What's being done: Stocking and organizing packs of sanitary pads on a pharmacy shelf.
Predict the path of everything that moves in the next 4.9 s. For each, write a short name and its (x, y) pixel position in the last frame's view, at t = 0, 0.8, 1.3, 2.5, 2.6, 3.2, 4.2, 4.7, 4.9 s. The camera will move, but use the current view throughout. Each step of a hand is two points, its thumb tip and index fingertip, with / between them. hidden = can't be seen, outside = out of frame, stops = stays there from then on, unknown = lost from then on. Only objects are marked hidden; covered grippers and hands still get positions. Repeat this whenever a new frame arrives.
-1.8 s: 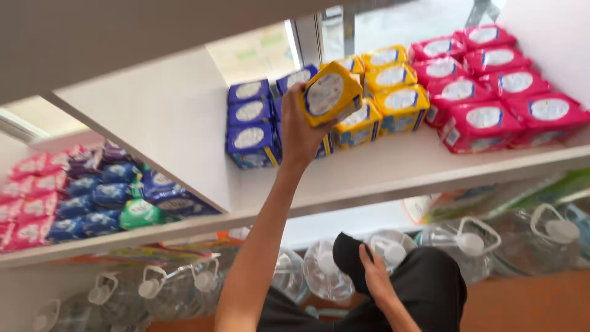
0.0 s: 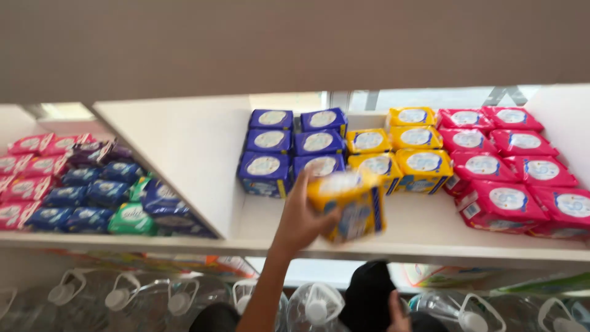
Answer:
black cleaning cloth: hidden (294, 321) (317, 311) (278, 302) (276, 315) (281, 312) outside outside (280, 326)
yellow sanitary pad pack: (348, 207) outside outside (282, 322) (271, 314) (274, 320) (292, 312) (286, 327) (287, 330)
left hand: (345, 213)/(326, 167) (287, 318)/(305, 316) (296, 327)/(321, 328) (284, 309)/(294, 306) (273, 306)/(285, 302) (270, 307)/(285, 300) outside/(289, 294) stops

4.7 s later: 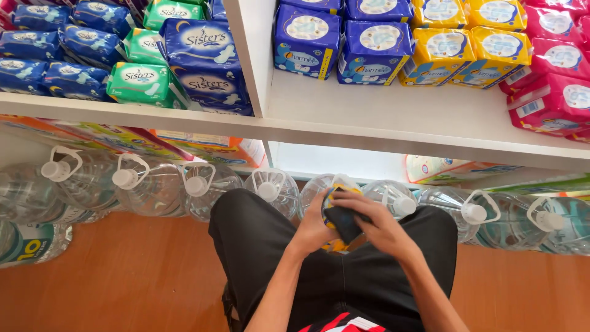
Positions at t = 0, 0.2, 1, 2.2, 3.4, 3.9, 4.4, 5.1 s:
black cleaning cloth: (344, 221) (345, 215) (363, 197) (388, 201) (363, 223) (375, 191) (349, 211) (352, 210)
yellow sanitary pad pack: (341, 217) (342, 219) (357, 232) (353, 217) (335, 197) (348, 223) (331, 214) (331, 202)
left hand: (354, 235)/(339, 189) (354, 232)/(340, 189) (365, 248)/(354, 202) (368, 227)/(343, 192) (318, 190)/(335, 194) (354, 218)/(342, 184) (334, 212)/(338, 184) (318, 197)/(339, 192)
right hand: (358, 212)/(333, 200) (337, 219)/(333, 206) (355, 199)/(347, 192) (387, 193)/(382, 188) (365, 206)/(367, 189) (366, 194)/(365, 179) (353, 222)/(345, 191) (355, 221)/(352, 191)

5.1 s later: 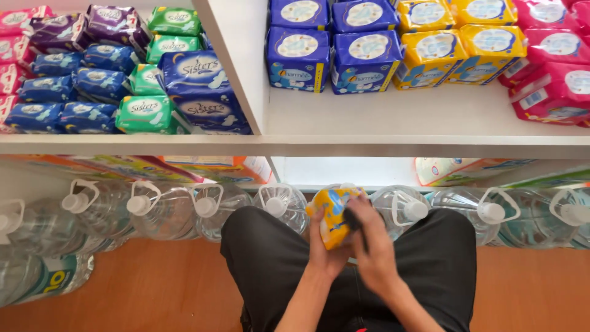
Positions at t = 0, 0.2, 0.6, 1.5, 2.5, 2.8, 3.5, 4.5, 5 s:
black cleaning cloth: (354, 222) (375, 205) (352, 215) (336, 221) (355, 215) (368, 206) (385, 215) stops
yellow sanitary pad pack: (335, 216) (340, 222) (327, 220) (352, 216) (350, 239) (360, 243) (368, 243) (394, 238) (414, 273)
left hand: (321, 212)/(342, 205) (320, 215)/(344, 206) (311, 212)/(334, 206) (322, 209)/(344, 208) (369, 254)/(345, 200) (371, 266)/(358, 216) (376, 268)/(362, 213) (410, 269)/(369, 211) (408, 304)/(391, 233)
right hand: (359, 233)/(352, 204) (370, 218)/(365, 194) (345, 223)/(345, 202) (325, 226)/(323, 210) (347, 220)/(338, 210) (355, 208)/(349, 200) (370, 217)/(360, 211) (391, 215)/(384, 201) (377, 215)/(371, 208)

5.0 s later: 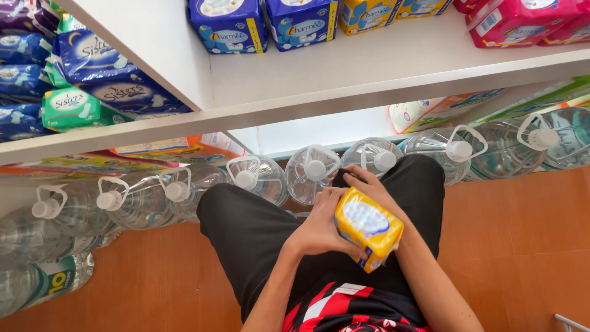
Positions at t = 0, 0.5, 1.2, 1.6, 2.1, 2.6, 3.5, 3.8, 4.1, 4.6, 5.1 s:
black cleaning cloth: (345, 178) (344, 186) (343, 184) (343, 187) (343, 191) (344, 198) (300, 191) (311, 175) (313, 175) (305, 184) (323, 169)
yellow sanitary pad pack: (368, 228) (405, 46) (378, 22) outside outside stops
yellow sanitary pad pack: (369, 15) (369, 15) (369, 15) outside outside stops
yellow sanitary pad pack: (424, 8) (424, 8) (424, 8) (424, 8) outside (453, 17) (292, 208) (302, 201) (306, 209) (294, 196) (306, 199)
left hand: (367, 258)/(352, 191) (397, 96)/(357, 26) (396, 71)/(392, 61) (375, 43)/(378, 23) (435, 23)/outside (446, 44)/outside (280, 203)/(298, 187) (293, 195)/(311, 187) (295, 199)/(310, 191) (288, 194)/(300, 183) (293, 191)/(314, 182)
right hand: (338, 175)/(333, 169) (336, 179)/(331, 172) (340, 181)/(331, 177) (340, 184)/(331, 181) (341, 185)/(335, 182) (341, 183)/(333, 180) (303, 203)/(285, 191) (307, 188)/(304, 167) (309, 187)/(295, 168) (301, 203)/(293, 178) (317, 186)/(307, 165)

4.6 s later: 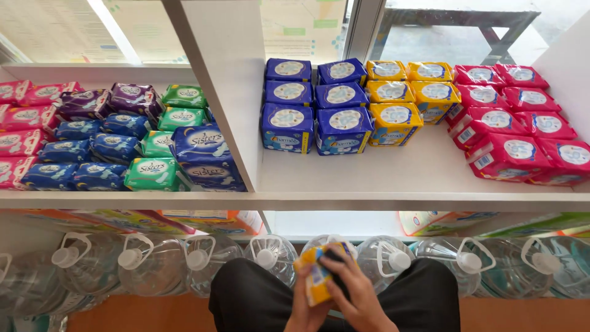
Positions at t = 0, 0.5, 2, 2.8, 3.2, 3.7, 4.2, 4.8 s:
black cleaning cloth: (336, 264) (351, 251) (322, 291) (347, 251) (359, 250) (364, 286) (354, 257) (336, 270)
yellow sanitary pad pack: (318, 274) (331, 279) (328, 283) (331, 286) (328, 265) (333, 259) (324, 263) (322, 260)
left hand: (312, 271)/(323, 262) (319, 269)/(337, 263) (335, 307)/(325, 264) (339, 309)/(328, 261) (322, 258)/(316, 240) (311, 254)/(306, 240) (307, 254)/(298, 240) (328, 267)/(322, 254)
right hand: (331, 281)/(324, 257) (344, 266)/(337, 245) (324, 284)/(314, 273) (350, 257)/(346, 252) (354, 255)/(357, 242) (355, 247)/(351, 254) (348, 254)/(340, 237) (333, 271)/(322, 259)

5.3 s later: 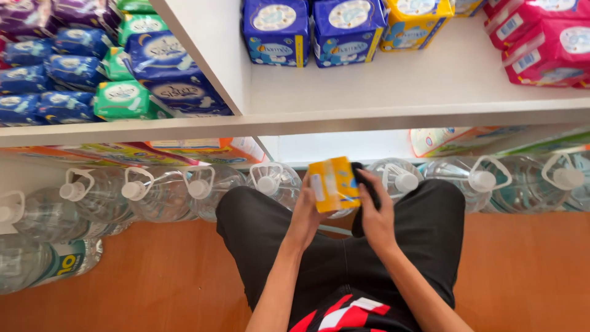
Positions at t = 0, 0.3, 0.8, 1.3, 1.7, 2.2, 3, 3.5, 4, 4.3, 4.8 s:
black cleaning cloth: (363, 194) (346, 176) (318, 186) (337, 196) (326, 187) (316, 192) (315, 194) (330, 200) (388, 167) (401, 164) (397, 186)
yellow sanitary pad pack: (334, 185) (331, 204) (321, 204) (324, 212) (321, 209) (309, 207) (319, 205) (341, 205) (387, 199) (417, 203) (488, 38)
left hand: (315, 194)/(312, 173) (332, 209)/(331, 190) (311, 193)/(320, 190) (307, 197)/(322, 195) (295, 191)/(320, 190) (293, 194)/(319, 191) (308, 208)/(323, 199) (362, 221)/(323, 174) (396, 221)/(363, 163) (410, 228)/(402, 169) (466, 53)/(470, 2)
right hand: (360, 189)/(354, 175) (338, 174)/(324, 162) (332, 205)/(319, 181) (342, 205)/(331, 193) (325, 218)/(310, 210) (326, 215)/(312, 199) (323, 209)/(305, 197) (351, 201)/(332, 199) (403, 173)/(404, 166) (429, 176)/(433, 175) (411, 179)/(403, 173)

